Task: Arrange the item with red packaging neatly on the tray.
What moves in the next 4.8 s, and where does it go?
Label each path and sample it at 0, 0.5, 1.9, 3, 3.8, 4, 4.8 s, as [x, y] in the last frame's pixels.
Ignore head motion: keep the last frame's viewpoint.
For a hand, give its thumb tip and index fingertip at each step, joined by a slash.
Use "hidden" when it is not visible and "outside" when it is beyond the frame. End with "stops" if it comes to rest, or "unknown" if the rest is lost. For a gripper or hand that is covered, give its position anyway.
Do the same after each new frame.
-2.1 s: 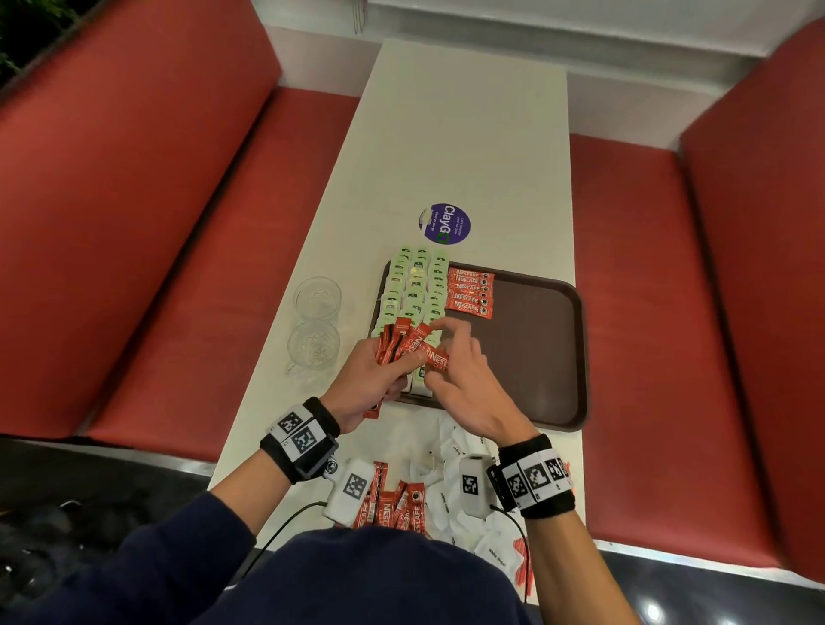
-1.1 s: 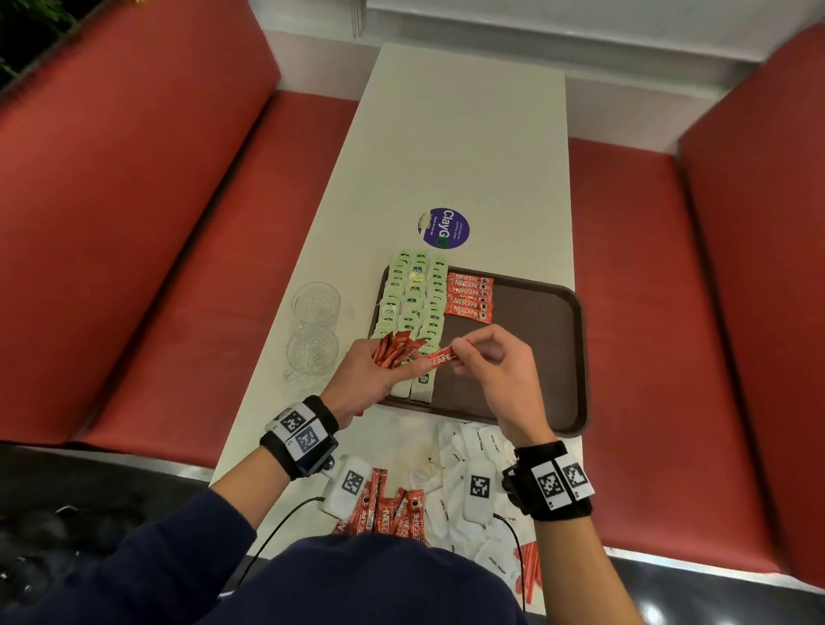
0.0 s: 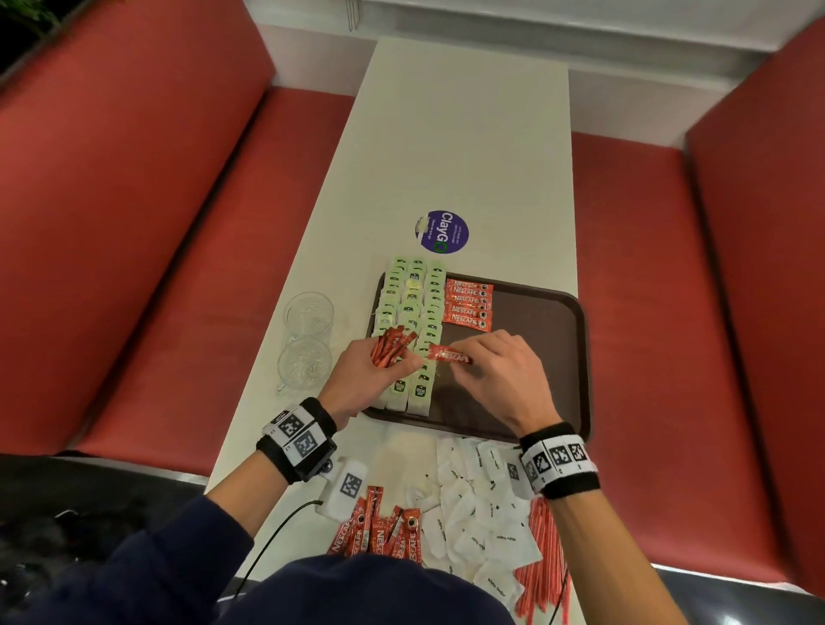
bunch of red Nescafe sachets: [389, 348] [366, 364] [374, 365] [373, 356] [349, 371] stops
red Nescafe sachet: [450, 354] [464, 323] hidden [465, 323] stops
red Nescafe sachet: hidden hidden [427, 378] [432, 363] [461, 332] [460, 328] [459, 324]
left hand: [420, 355]/[408, 363] [393, 371]/[385, 378] [405, 370]/[406, 375] [404, 350]/[407, 350] [381, 369]/[368, 384] [382, 369]/[369, 382] [384, 372]/[379, 378]
right hand: [456, 362]/[458, 350] [465, 330]/[471, 315] [434, 349]/[443, 342] [438, 376]/[440, 358] [465, 340]/[471, 329] [466, 336]/[471, 326] [464, 330]/[468, 313]

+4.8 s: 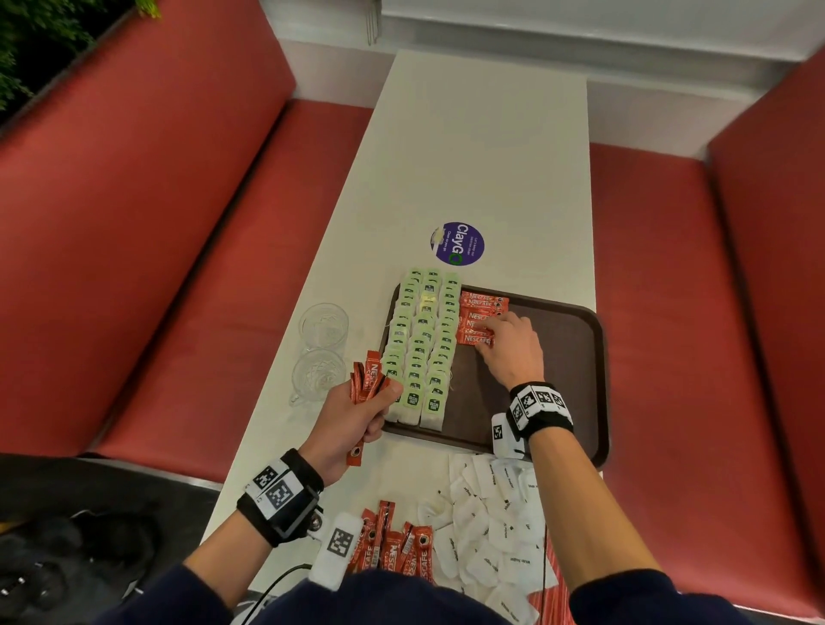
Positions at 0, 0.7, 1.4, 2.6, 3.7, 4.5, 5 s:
bunch of red Nescafe sachets: [365, 384] [388, 403] [388, 377] [400, 376] [384, 400] [380, 383] [371, 367]
red Nescafe sachet: hidden hidden [452, 407] [476, 370] [478, 351] hidden hidden
left hand: [399, 387]/[393, 392] [404, 381]/[422, 393] [421, 371]/[417, 393] [430, 370]/[431, 376] [403, 386]/[415, 376] [414, 382]/[404, 378] [412, 363]/[393, 360]
right hand: [479, 344]/[483, 326] [443, 331]/[441, 332] [422, 391]/[435, 355] [482, 383]/[484, 366] [478, 353]/[485, 337] [456, 368]/[457, 364] [459, 383]/[469, 365]

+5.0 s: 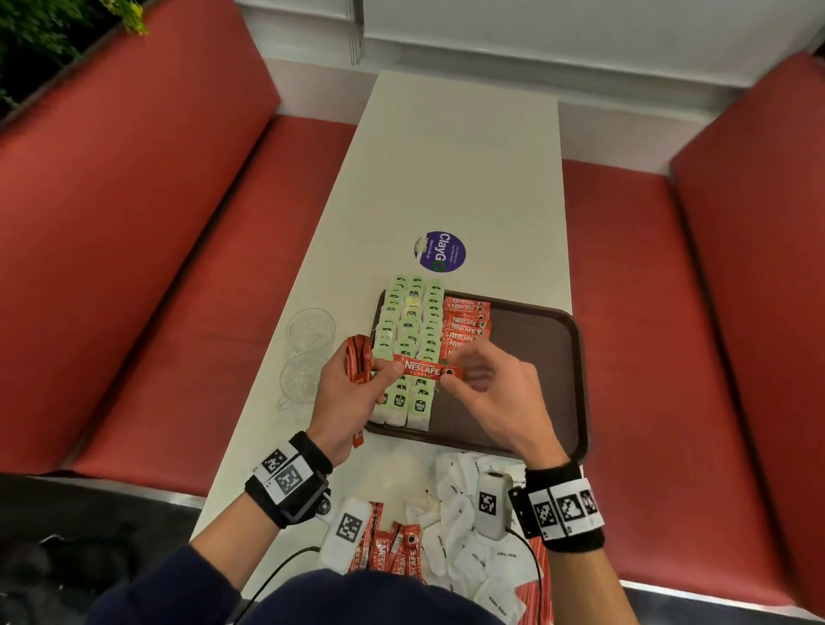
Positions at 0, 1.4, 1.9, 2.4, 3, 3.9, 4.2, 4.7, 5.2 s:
bunch of red Nescafe sachets: [358, 366] [358, 391] [382, 409] [393, 391] [375, 371] [376, 371] [370, 375] [364, 381] [376, 380]
red Nescafe sachet: [427, 369] [459, 355] hidden hidden [461, 361] [461, 361] [461, 361] hidden hidden
red Nescafe sachet: hidden hidden hidden [408, 416] [433, 395] [454, 388] [466, 367] [459, 365] [455, 366]
left hand: [398, 361]/[380, 359] [384, 382]/[376, 386] [394, 381]/[408, 386] [414, 379]/[419, 393] [419, 392]/[411, 373] [403, 378]/[397, 378] [390, 373]/[386, 391] [384, 380]/[380, 396] [390, 374]/[401, 386]
right hand: [443, 379]/[452, 362] [455, 361]/[455, 349] [405, 362]/[407, 372] [423, 382]/[424, 383] [453, 403]/[469, 401] [453, 400]/[458, 382] [472, 374]/[476, 360] [457, 370]/[459, 357] [440, 348]/[445, 338]

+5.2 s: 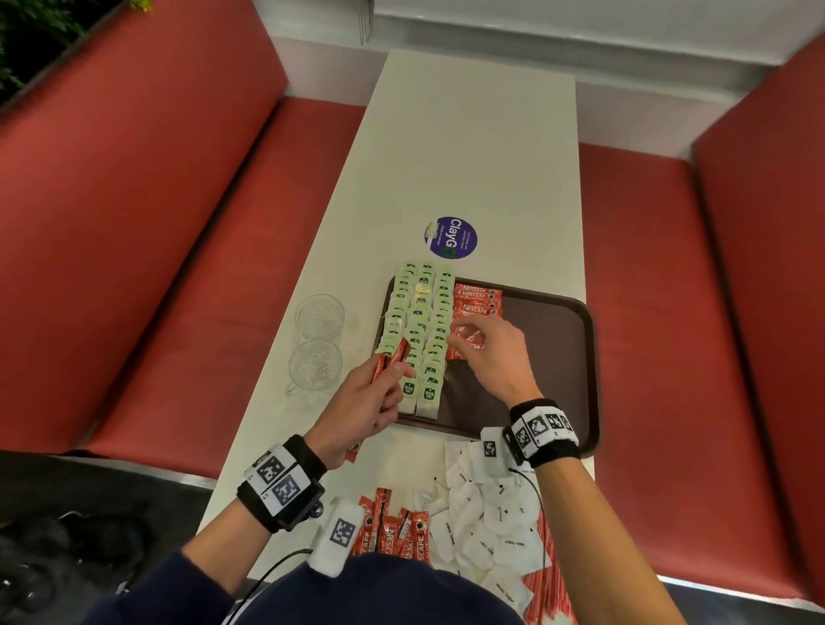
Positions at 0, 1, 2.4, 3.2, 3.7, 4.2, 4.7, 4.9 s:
bunch of red Nescafe sachets: [385, 367] [382, 366] [381, 364] [408, 336] [419, 344] [388, 366] [383, 374] [384, 372]
red Nescafe sachet: hidden [432, 372] hidden [472, 369] stops
red Nescafe sachet: hidden hidden [392, 383] [455, 342] [467, 350] [467, 373] [467, 366] [466, 366]
left hand: [400, 362]/[411, 374] [411, 360]/[409, 371] [389, 345]/[403, 331] [427, 335]/[435, 336] [439, 339]/[446, 349] [413, 366]/[414, 378] [408, 376]/[409, 383] [411, 374]/[412, 381]
right hand: [451, 336]/[456, 326] [435, 384]/[439, 364] [441, 339]/[449, 349] [480, 349]/[489, 325] [466, 361]/[468, 338] [470, 379]/[468, 359] [462, 372]/[466, 352] [462, 371]/[465, 350]

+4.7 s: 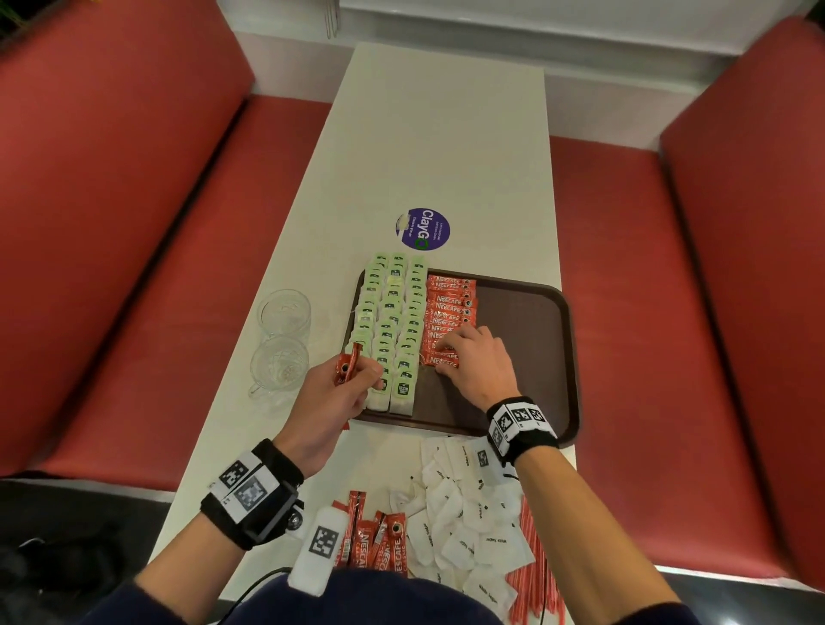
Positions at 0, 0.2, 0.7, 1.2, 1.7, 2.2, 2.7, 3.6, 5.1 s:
bunch of red Nescafe sachets: [348, 367] [349, 365] [377, 380] [351, 355] hidden hidden hidden hidden hidden
red Nescafe sachet: hidden hidden hidden [413, 361] [426, 376] [442, 369] [443, 378] [440, 368] hidden
red Nescafe sachet: hidden hidden hidden hidden [360, 356] [371, 357] [326, 371] [351, 394] [417, 366]
left hand: [375, 368]/[377, 376] [378, 366]/[380, 373] [386, 359]/[409, 373] [379, 354]/[386, 355] [400, 374]/[400, 361] [404, 365]/[405, 358] [349, 361]/[352, 379] [356, 369]/[385, 370] [390, 356]/[385, 342]
right hand: [437, 365]/[441, 344] [437, 364]/[439, 341] [406, 325]/[405, 326] [445, 374]/[447, 370] [457, 395]/[462, 387] [449, 385]/[453, 362] [445, 386]/[452, 364] [436, 374]/[441, 359] [445, 377]/[450, 362]

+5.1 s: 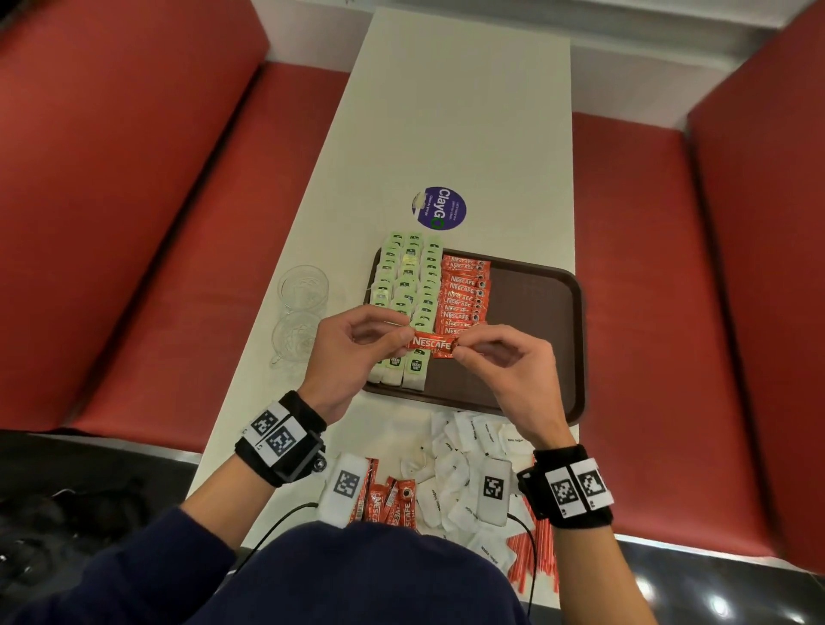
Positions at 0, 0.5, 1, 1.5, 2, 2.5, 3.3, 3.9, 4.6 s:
red Nescafe sachet: [433, 344] [451, 351] [452, 360] [451, 351] [451, 348] [458, 356] [458, 356] [458, 356] hidden
bunch of red Nescafe sachets: [385, 497] [385, 497] [385, 497] [385, 497] [385, 497] [385, 497] [344, 497] [348, 459] [330, 387]
left hand: [408, 334]/[403, 320] [426, 338]/[424, 327] [379, 376]/[378, 372] [371, 390]/[373, 381] [373, 389]/[375, 381] [369, 412]/[367, 412] [365, 468]/[333, 441] [343, 452]/[341, 439] [374, 375]/[370, 376]
right hand: [460, 356]/[465, 342] [451, 361]/[459, 341] [457, 366]/[459, 348] [452, 353]/[456, 342] [453, 350]/[460, 329] [397, 416]/[393, 388] [373, 475]/[377, 445] [362, 451]/[368, 424] [386, 345]/[390, 349]

